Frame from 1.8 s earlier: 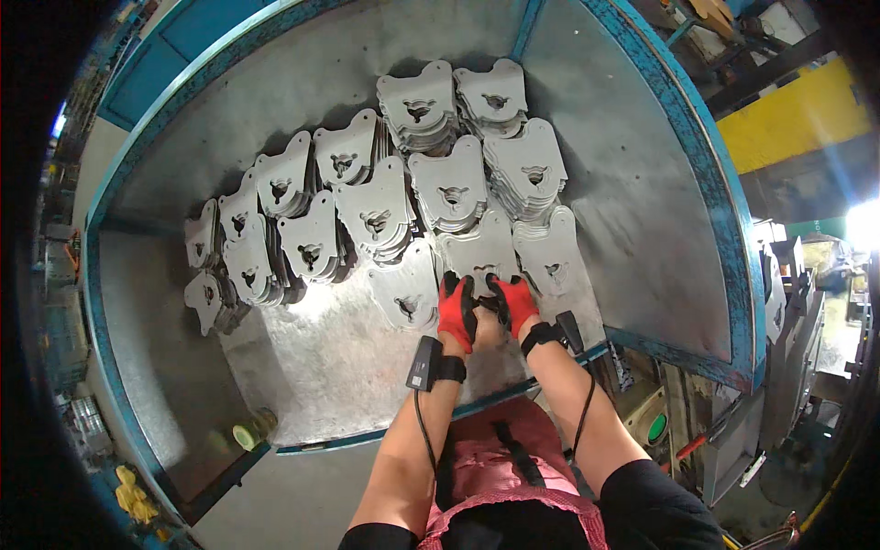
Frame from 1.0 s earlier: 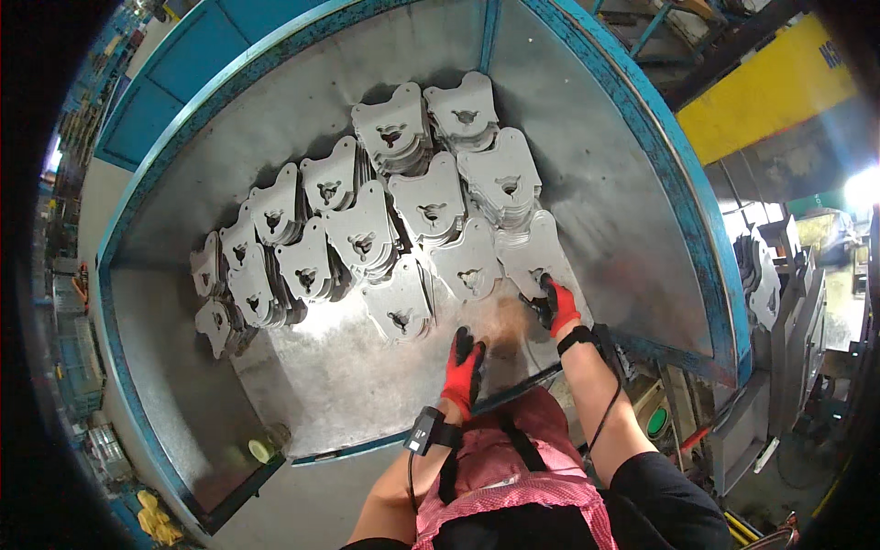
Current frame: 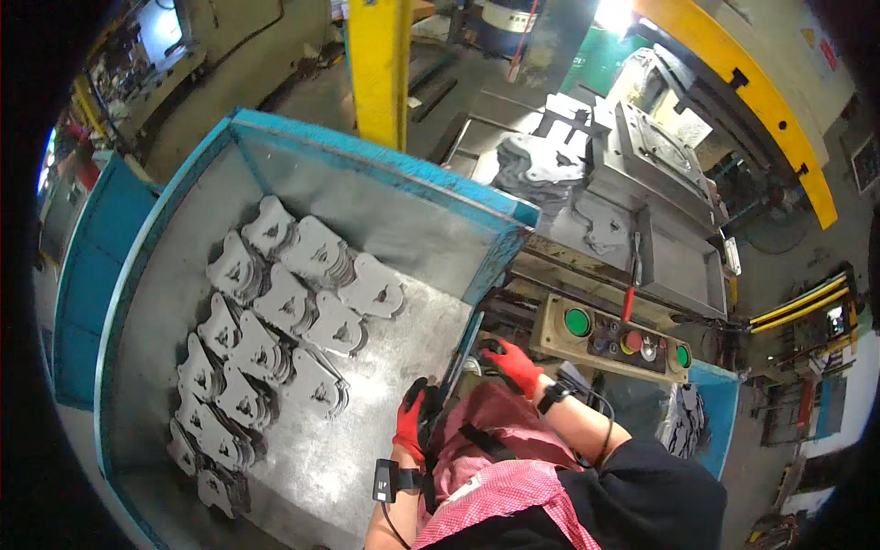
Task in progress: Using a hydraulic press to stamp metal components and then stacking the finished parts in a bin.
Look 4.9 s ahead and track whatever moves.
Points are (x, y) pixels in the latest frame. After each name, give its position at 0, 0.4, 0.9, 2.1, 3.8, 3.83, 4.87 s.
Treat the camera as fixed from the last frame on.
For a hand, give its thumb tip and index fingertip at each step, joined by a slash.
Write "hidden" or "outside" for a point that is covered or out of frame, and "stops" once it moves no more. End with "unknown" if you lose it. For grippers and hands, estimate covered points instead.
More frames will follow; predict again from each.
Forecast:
small bunch of stamped metal plates: (594, 227) (594, 227) (590, 233) (561, 298) hidden hidden hidden
stack of stamped metal plates: (540, 159) (540, 159) (540, 159) (540, 159) (532, 160) (532, 160) (552, 183)
left hand: (427, 394)/(428, 381) (534, 335)/(520, 315) (588, 265)/(591, 270) (554, 319)/(547, 315) (511, 191)/(505, 182) (513, 190)/(506, 183) (532, 207)/(524, 217)
right hand: (481, 347)/(483, 339) (587, 260)/(593, 245) (586, 222)/(596, 212) (580, 297)/(570, 276) (559, 152)/(548, 151) (559, 151)/(548, 150) (579, 164)/(562, 165)

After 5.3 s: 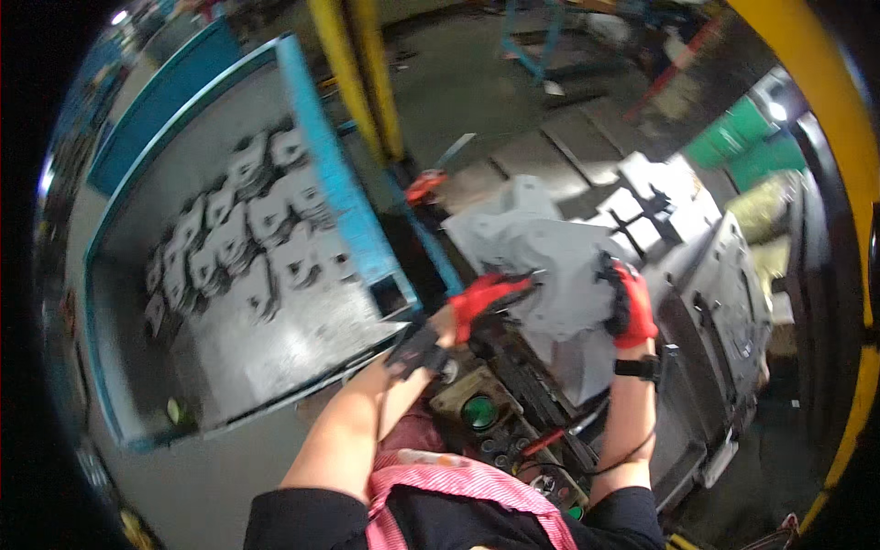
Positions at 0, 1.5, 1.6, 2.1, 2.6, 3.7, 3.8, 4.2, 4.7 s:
stack of stamped metal plates: (561, 275) (250, 375) (247, 376) (250, 381) (249, 377) (242, 319) (242, 314) (219, 308) (222, 310)
left hand: (513, 303)/(523, 286) (247, 384)/(234, 361) (247, 380)/(230, 356) (252, 381)/(240, 361) (258, 384)/(246, 363) (209, 375)/(208, 360) (221, 397)/(220, 384) (228, 413)/(227, 399) (224, 388)/(227, 370)
right hand: (613, 272)/(604, 267) (272, 380)/(259, 352) (274, 382)/(257, 351) (276, 386)/(253, 348) (268, 378)/(251, 346) (250, 333)/(254, 334) (249, 327)/(253, 328) (230, 322)/(235, 329) (284, 406)/(309, 396)

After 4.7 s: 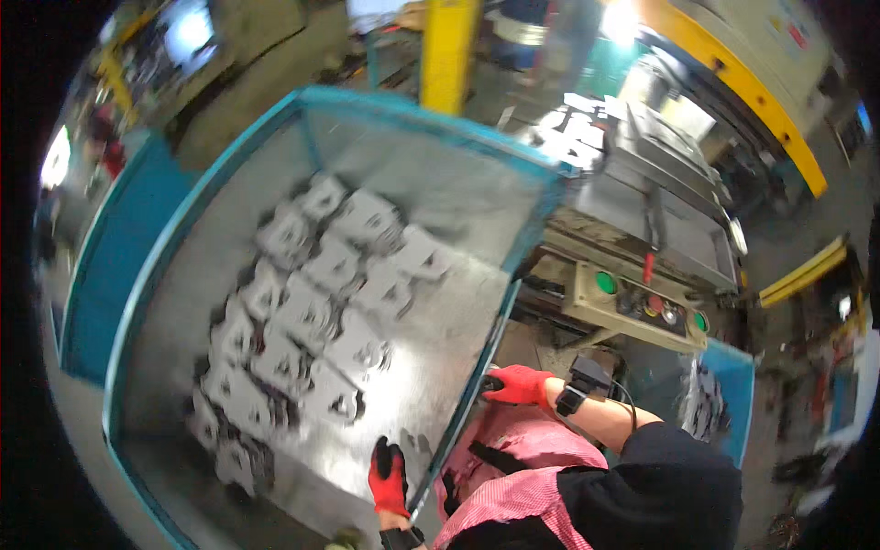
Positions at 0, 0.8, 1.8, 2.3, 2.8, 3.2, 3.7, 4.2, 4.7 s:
stack of stamped metal plates: hidden (549, 151) (554, 164) (567, 184) (580, 203) (590, 183) (593, 263) (500, 381) (393, 465)
left hand: (400, 454)/(386, 439) (547, 173)/(533, 146) (552, 185)/(545, 176) (590, 202)/(560, 199) (592, 214)/(575, 216) (605, 193)/(580, 198) (610, 262)/(596, 254) (517, 391)/(502, 382) (407, 476)/(375, 464)
right hand: (486, 396)/(491, 378) (566, 161)/(569, 136) (590, 160)/(582, 159) (585, 161)/(577, 165) (604, 182)/(594, 187) (616, 179)/(606, 184) (626, 273)/(622, 252) (530, 362)/(514, 348) (414, 459)/(386, 439)

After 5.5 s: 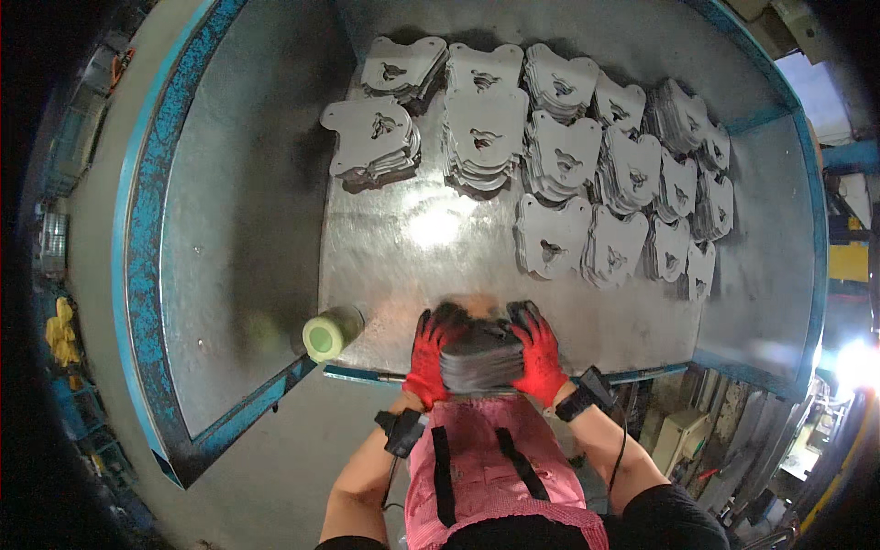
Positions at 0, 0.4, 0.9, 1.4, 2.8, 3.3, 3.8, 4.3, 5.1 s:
stack of stamped metal plates: (480, 355) (474, 346) (473, 358) (473, 330) (477, 229) stops
left hand: (476, 373)/(465, 319) (475, 358)/(466, 315) (472, 360)/(467, 326) (465, 351)/(459, 327) (418, 360)/(401, 317) (465, 376)/(477, 343) (633, 454)/(650, 425) (723, 426)/(752, 395) (748, 347)/(775, 318)
right hand: (507, 378)/(511, 323) (499, 366)/(503, 317) (497, 371)/(500, 322) (479, 359)/(485, 332) (514, 320)/(501, 328) (542, 419)/(543, 400) (655, 479)/(648, 466) (689, 474)/(688, 462) (772, 362)/(767, 372)

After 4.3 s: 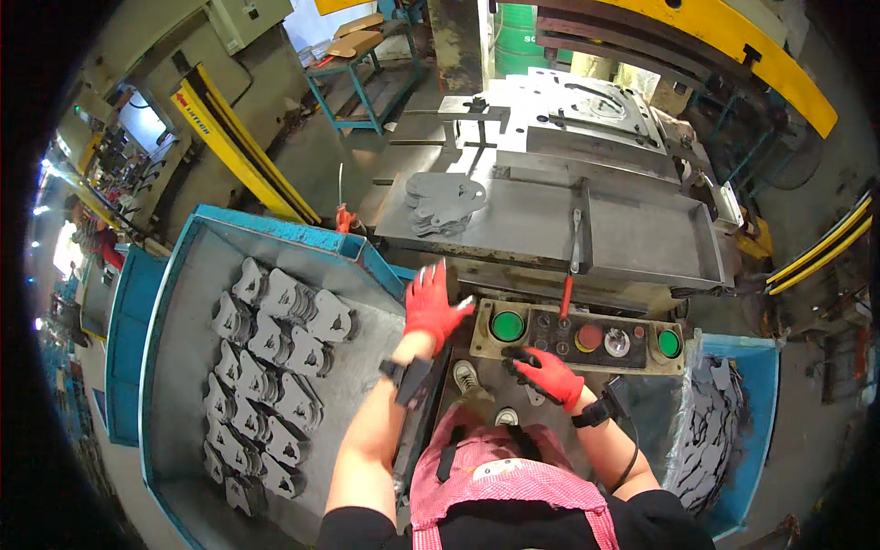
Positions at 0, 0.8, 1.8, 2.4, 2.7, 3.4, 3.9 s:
left hand: (470, 306)/(438, 261) (430, 227)/(404, 186) (441, 241)/(420, 219) (445, 236)/(427, 219) (449, 234)/(436, 222) (455, 244)/(426, 221) (411, 240)/(418, 242)
right hand: (514, 364)/(510, 353) (441, 195)/(470, 184) (453, 177)/(454, 178) (459, 179)/(455, 183) (470, 188)/(463, 186) (452, 186)/(449, 189) (449, 188)/(449, 191)

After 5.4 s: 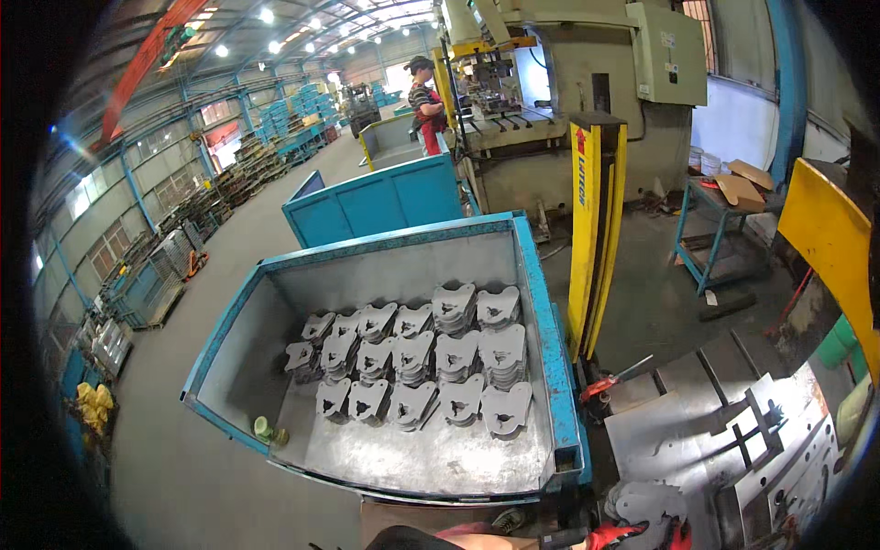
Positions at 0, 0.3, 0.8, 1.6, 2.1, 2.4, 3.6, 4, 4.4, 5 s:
stack of stamped metal plates: (646, 511) (643, 512) (618, 544) (598, 527) (511, 535) (454, 525) (365, 463) (362, 464) (364, 465) (353, 482)
left hand: (602, 495)/(608, 495) (593, 496)/(600, 495) (595, 530)/(604, 531) (580, 500)/(583, 493) (507, 527)/(516, 512) (433, 545)/(447, 528) (360, 458)/(362, 438) (361, 463)/(365, 445) (363, 470)/(371, 449) (344, 476)/(358, 471)
right hand: (595, 484)/(606, 466) (628, 488)/(638, 473) (645, 543)/(654, 534) (610, 509)/(624, 495) (537, 549)/(563, 530) outside/(492, 523) (378, 478)/(385, 441) (376, 479)/(380, 448) (371, 473)/(376, 443) (369, 498)/(368, 482)

